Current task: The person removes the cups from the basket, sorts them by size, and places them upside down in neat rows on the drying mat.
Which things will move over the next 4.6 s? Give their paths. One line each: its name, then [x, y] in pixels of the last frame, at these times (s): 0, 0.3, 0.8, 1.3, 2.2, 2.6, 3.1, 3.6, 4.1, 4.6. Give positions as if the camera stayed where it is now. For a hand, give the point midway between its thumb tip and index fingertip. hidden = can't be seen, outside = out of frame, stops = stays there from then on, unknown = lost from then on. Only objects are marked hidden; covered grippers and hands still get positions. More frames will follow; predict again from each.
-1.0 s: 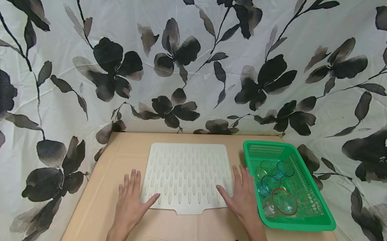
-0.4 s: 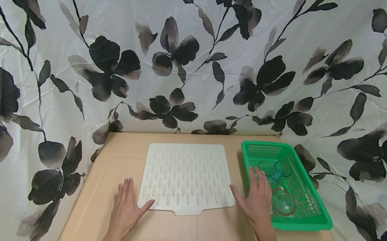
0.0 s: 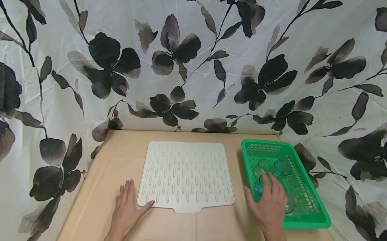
pink translucent tumbler: [281, 203] [281, 203] [281, 203] [281, 203] [275, 196] [275, 196] [274, 196] [277, 185] [262, 176] [242, 176]
left hand: [140, 192] [142, 194] [144, 198] stops
right hand: [255, 182] [261, 183] [274, 189] [276, 191] [279, 194] [277, 196] [277, 195] [282, 184] [264, 178] [242, 177]

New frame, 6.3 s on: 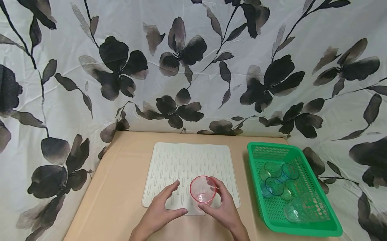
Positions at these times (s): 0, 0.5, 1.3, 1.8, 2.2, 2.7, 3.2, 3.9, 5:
pink translucent tumbler: [203, 191] [196, 196] [193, 202] [194, 206] [193, 205] [190, 205] [191, 206] [187, 205] [178, 183]
left hand: [182, 197] [187, 199] [192, 204] [193, 208] [193, 208] [190, 207] [173, 210] [180, 216] [151, 205]
right hand: [203, 192] [196, 196] [194, 204] [196, 207] [192, 209] [190, 214] [203, 207] [193, 197] [172, 179]

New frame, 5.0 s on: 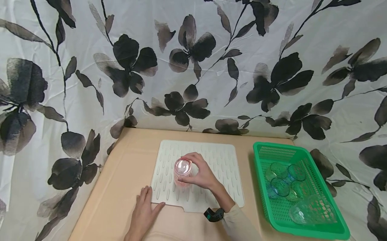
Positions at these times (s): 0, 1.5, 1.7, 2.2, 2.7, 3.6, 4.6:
pink translucent tumbler: [183, 174] [175, 145] [173, 146] [175, 144] stops
right hand: [177, 169] [170, 140] [169, 139] [172, 137] [173, 136] [184, 133] [201, 137]

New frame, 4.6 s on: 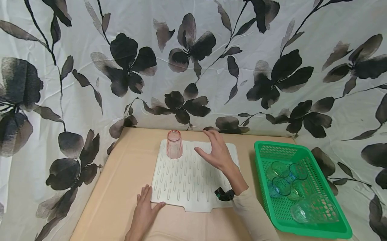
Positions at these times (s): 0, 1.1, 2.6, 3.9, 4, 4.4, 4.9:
right hand: [199, 140] [234, 149] [304, 184] [325, 206] [326, 208] [326, 210] [325, 212]

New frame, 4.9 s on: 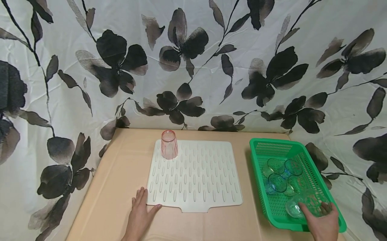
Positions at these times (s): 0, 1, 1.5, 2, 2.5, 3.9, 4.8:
tall clear glass: [308, 205] [305, 210] [290, 202] [270, 194] [240, 192] [203, 197] [188, 203]
right hand: [320, 205] [322, 205] [300, 196] [279, 189] [245, 186] [206, 193] [192, 199]

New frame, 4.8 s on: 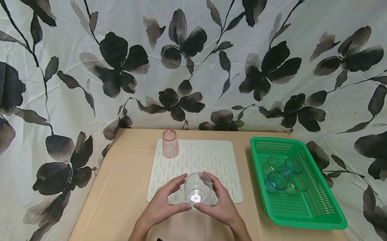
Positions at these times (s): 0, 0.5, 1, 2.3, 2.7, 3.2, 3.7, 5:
tall clear glass: [198, 189] [194, 195] [192, 197] [190, 192] [186, 193] [190, 198] [191, 199] [203, 177]
left hand: [188, 191] [191, 196] [192, 200] [190, 193] [175, 195] [172, 206] [183, 211] [154, 199]
right hand: [198, 189] [192, 196] [192, 198] [186, 200] [195, 200] [202, 194] [197, 191] [199, 172]

